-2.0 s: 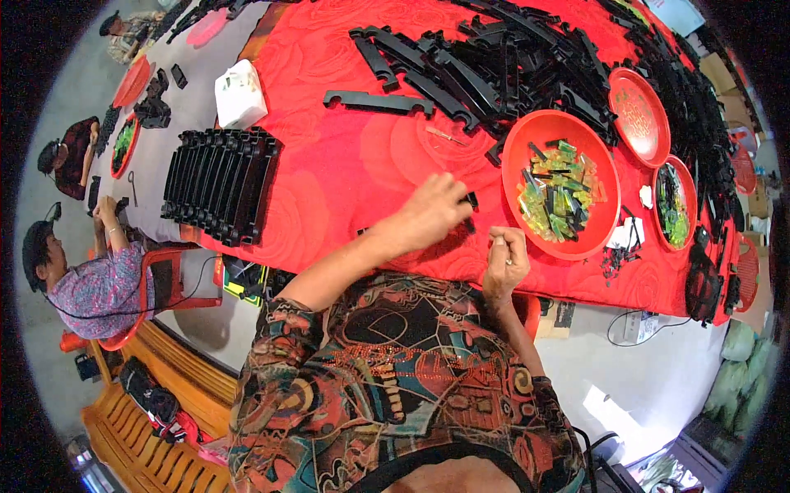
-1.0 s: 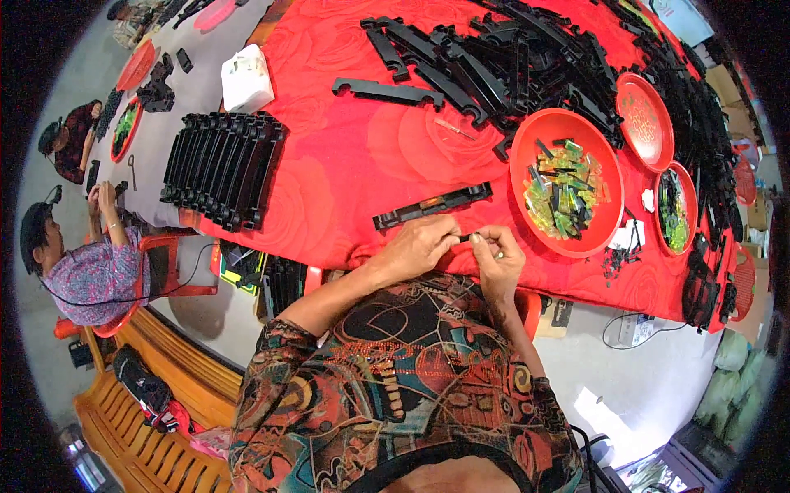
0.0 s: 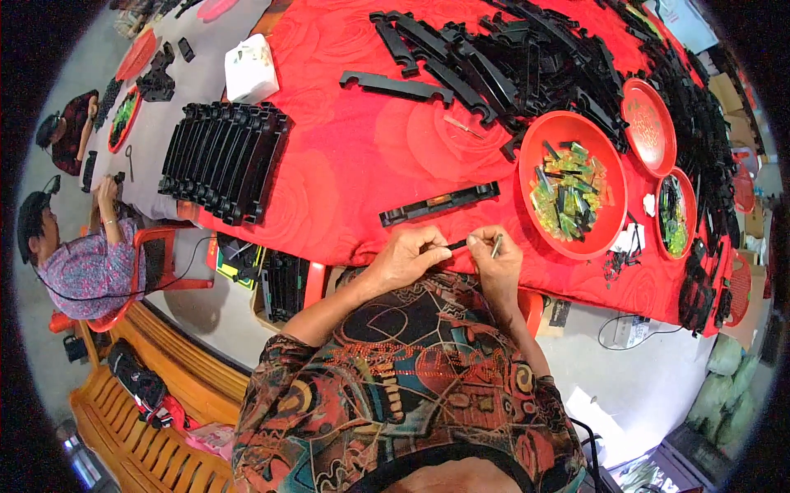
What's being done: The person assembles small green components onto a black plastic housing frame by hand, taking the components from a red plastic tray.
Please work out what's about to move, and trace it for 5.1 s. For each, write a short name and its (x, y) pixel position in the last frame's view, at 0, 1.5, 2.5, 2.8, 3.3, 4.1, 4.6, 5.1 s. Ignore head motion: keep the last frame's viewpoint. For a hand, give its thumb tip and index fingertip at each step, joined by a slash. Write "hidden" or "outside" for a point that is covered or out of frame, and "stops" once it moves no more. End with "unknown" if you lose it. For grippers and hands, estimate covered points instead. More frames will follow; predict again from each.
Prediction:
small black strip component: (457, 245) (465, 201) (431, 204) (432, 205) (438, 204) (445, 203) hidden hidden
thin metal hand tool: (496, 246) (508, 206) (473, 195) (471, 197) (464, 199) (485, 210) (452, 231) (469, 223)
left hand: (447, 253)/(440, 250) (431, 218)/(443, 202) (407, 215)/(400, 204) (414, 212)/(408, 206) (418, 223)/(424, 208) (418, 221)/(428, 207) (420, 223)/(434, 205) (420, 221)/(436, 204)
right hand: (472, 238)/(474, 239) (487, 199)/(488, 205) (454, 193)/(464, 200) (452, 194)/(462, 202) (451, 195)/(461, 200) (471, 200)/(473, 194) (448, 231)/(447, 201) (465, 222)/(461, 198)

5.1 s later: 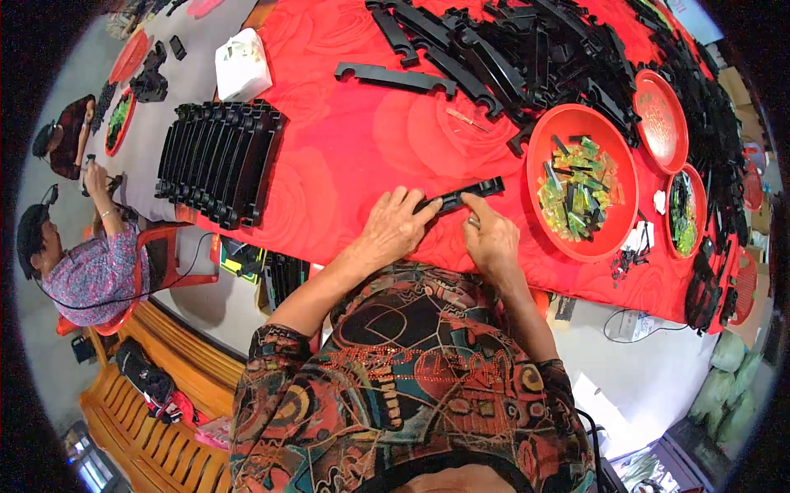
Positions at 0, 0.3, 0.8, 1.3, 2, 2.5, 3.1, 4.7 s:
thin metal hand tool: (473, 222) (474, 215) (486, 212) (471, 203) (463, 205) (458, 203) hidden (517, 220)
left hand: (421, 220)/(438, 202) (421, 221)/(440, 202) (420, 223)/(440, 200) (425, 222)/(438, 206) (426, 224)/(441, 206) (429, 223)/(439, 209) (420, 220)/(424, 211) (430, 224)/(439, 208)
right hand: (469, 221)/(464, 196) (463, 216)/(462, 194) (471, 203)/(470, 184) (506, 171)/(498, 156) (496, 169)/(485, 166) (490, 167)/(475, 169) (478, 202)/(467, 195) (503, 206)/(493, 199)

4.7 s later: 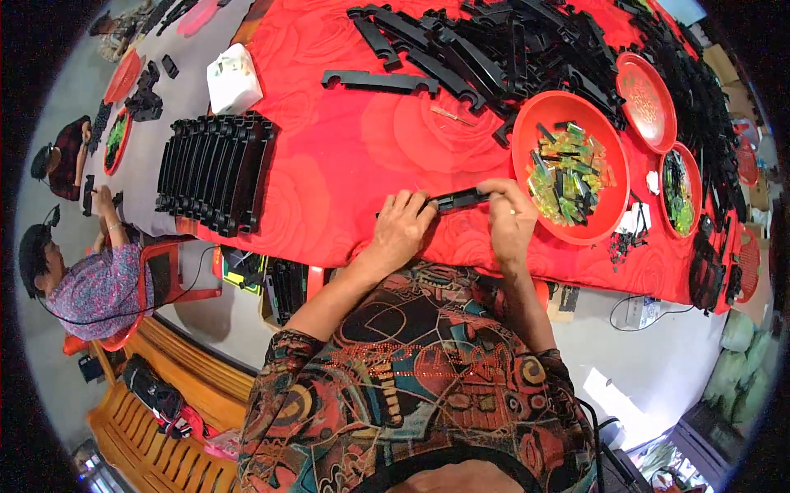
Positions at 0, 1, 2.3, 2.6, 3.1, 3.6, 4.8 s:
black plastic housing frame: (441, 203) (426, 208) (422, 181) (423, 187) (419, 188) (415, 193) (416, 194)
thin metal hand tool: (510, 208) (517, 193) (473, 237) (470, 219) (458, 198) (445, 187) (440, 186)
left hand: (425, 219)/(432, 203) (401, 200)/(397, 192) (416, 184)/(421, 171) (415, 190)/(419, 173) (410, 203)/(411, 191) stops
right hand: (494, 196)/(484, 189) (457, 198)/(464, 188) (478, 205)/(467, 203) (495, 198)/(479, 187) (511, 159)/(486, 158) (493, 140)/(469, 146) (476, 132)/(456, 143)

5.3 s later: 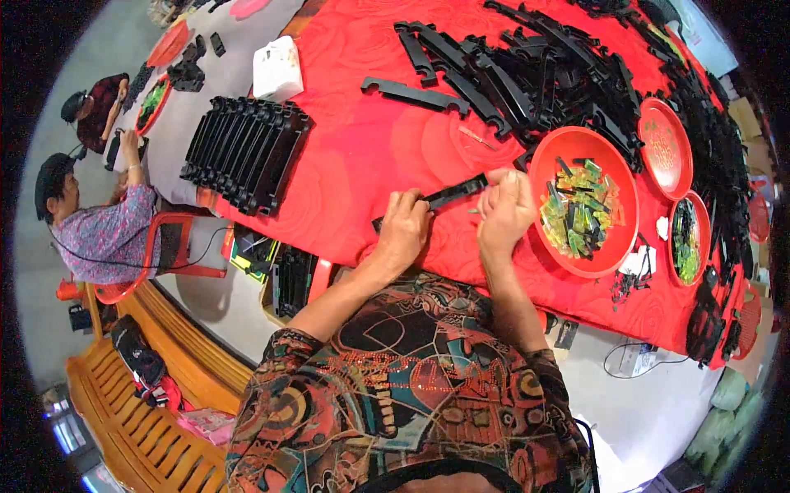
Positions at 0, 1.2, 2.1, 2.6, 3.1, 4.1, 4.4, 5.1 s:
black plastic housing frame: (432, 202) (440, 197) (445, 206) stops
thin metal hand tool: (475, 211) (501, 242) (469, 204) (466, 203) (465, 202) (451, 205) (475, 200) (468, 198)
left hand: (427, 215)/(425, 208) (423, 212)/(424, 191) (425, 220)/(441, 204) (427, 221)/(448, 206) (430, 220)/(445, 207) (435, 219)/(445, 208) (430, 217)/(444, 206) (430, 216)/(430, 213)
right hand: (508, 172)/(491, 177) (535, 218)/(526, 207) (516, 166)/(499, 168) (511, 155)/(489, 162) (508, 155)/(489, 163) (487, 153)/(471, 166) (521, 158)/(499, 164) (516, 155)/(495, 161)

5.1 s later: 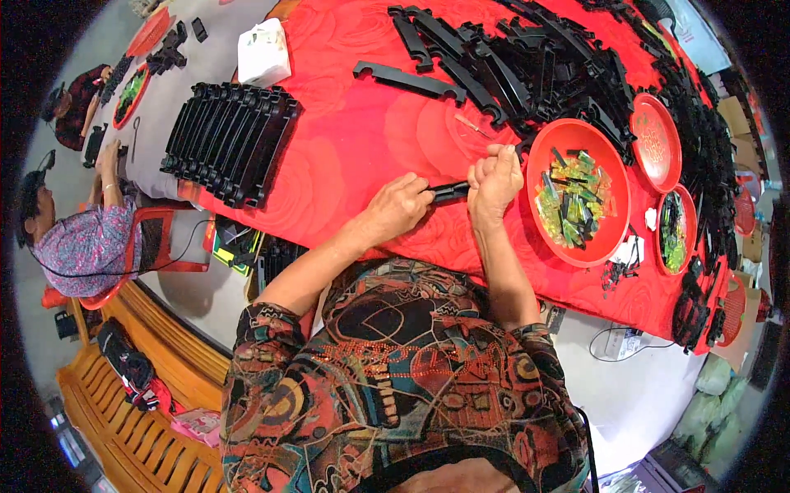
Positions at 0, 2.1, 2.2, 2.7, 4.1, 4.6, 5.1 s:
left hand: (424, 205)/(424, 202) (432, 208)/(423, 200) (433, 209)/(423, 200) (434, 204)/(449, 180) (431, 206)/(440, 188) (426, 207)/(433, 194) (427, 205)/(444, 191)
right hand: (513, 146)/(492, 151) (504, 145)/(483, 153) (504, 145)/(483, 154) (504, 146)/(483, 153) (480, 158)/(466, 163) (519, 158)/(499, 161) (513, 147)/(494, 152)

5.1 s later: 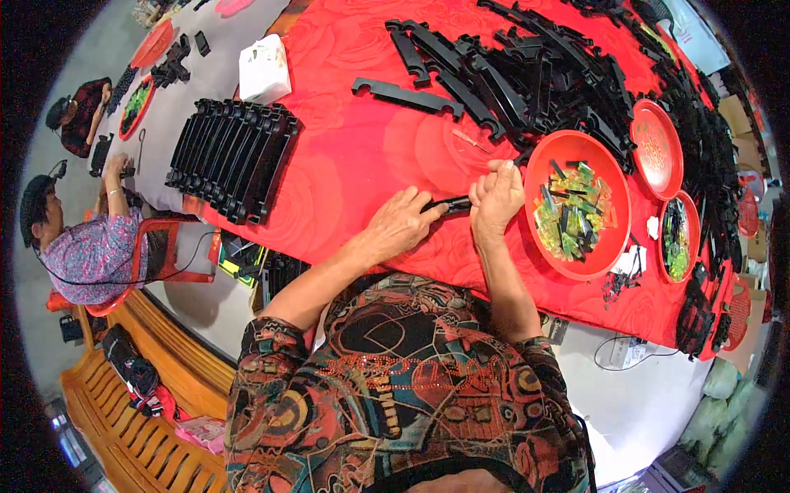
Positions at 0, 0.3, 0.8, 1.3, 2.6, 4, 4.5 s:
black plastic housing frame: (443, 207) (443, 206) (445, 207) (445, 208) (370, 170) (185, 142) (180, 153)
thin metal hand tool: (465, 203) (465, 203) (463, 205) (462, 205) (470, 226) (445, 233) (437, 236)
left hand: (427, 220)/(443, 206) (427, 221)/(445, 205) (429, 220)/(445, 207) (435, 224)/(445, 212) (360, 192)/(368, 172) (198, 159)/(183, 148) (283, 66)/(246, 60)
right hand: (511, 161)/(492, 166) (511, 162)/(492, 167) (505, 157)/(486, 162) (502, 158)/(485, 165) (507, 198)/(491, 201) (430, 212)/(430, 210) (424, 216)/(427, 216)

